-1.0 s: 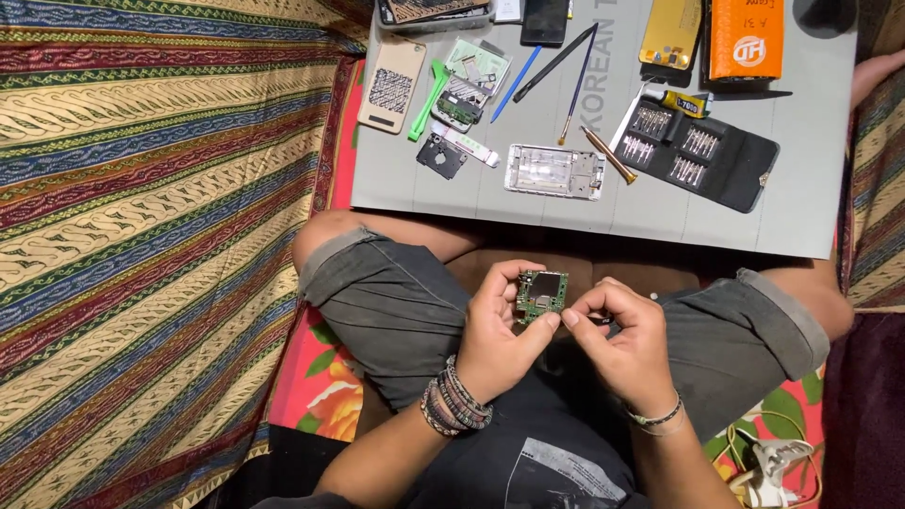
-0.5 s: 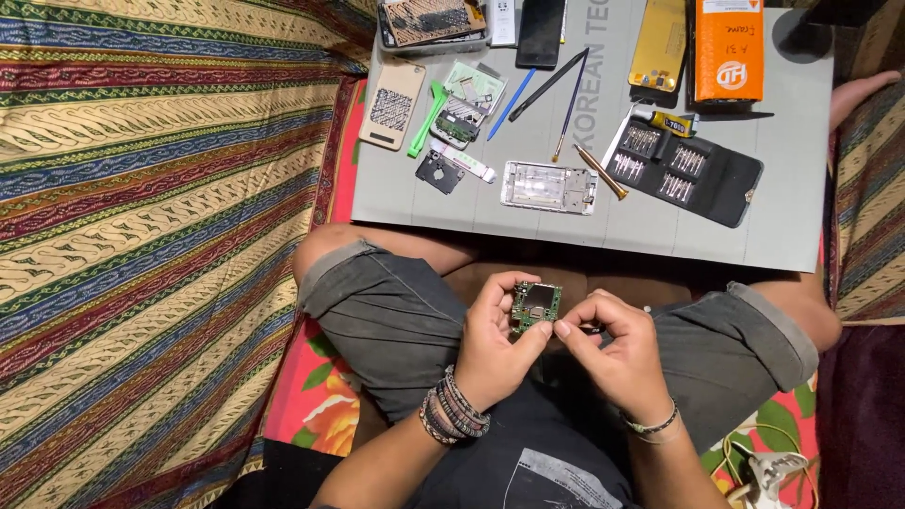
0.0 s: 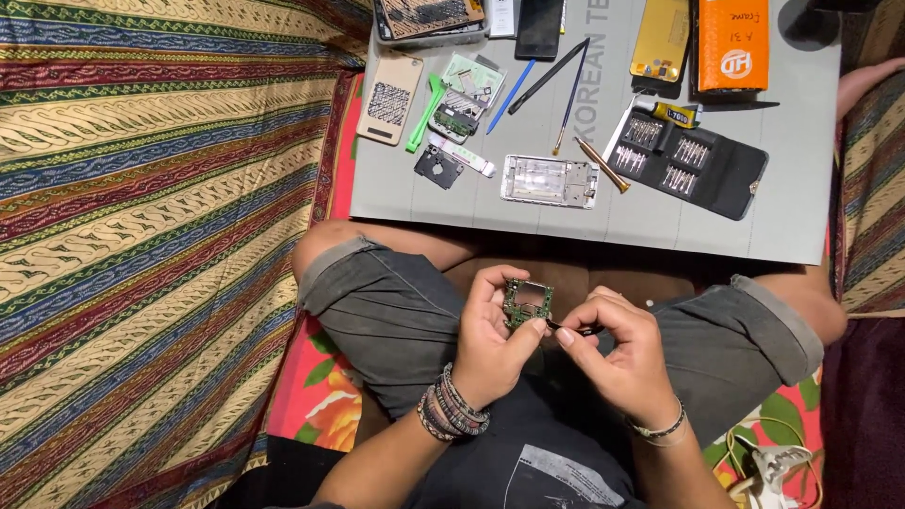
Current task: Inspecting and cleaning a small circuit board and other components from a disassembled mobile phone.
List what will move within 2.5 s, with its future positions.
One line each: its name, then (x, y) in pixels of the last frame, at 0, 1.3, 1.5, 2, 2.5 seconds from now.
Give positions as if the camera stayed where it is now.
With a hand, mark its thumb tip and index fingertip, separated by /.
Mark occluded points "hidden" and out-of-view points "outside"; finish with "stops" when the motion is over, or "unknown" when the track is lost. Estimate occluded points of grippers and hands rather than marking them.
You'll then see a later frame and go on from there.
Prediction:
left hand: (541, 322)/(525, 272) (538, 328)/(523, 269) (538, 331)/(522, 270) (536, 329)/(522, 275) (537, 343)/(518, 293)
right hand: (558, 328)/(566, 338) (563, 335)/(570, 339) (563, 337)/(571, 343) (559, 339)/(566, 344) (551, 349)/(559, 343)

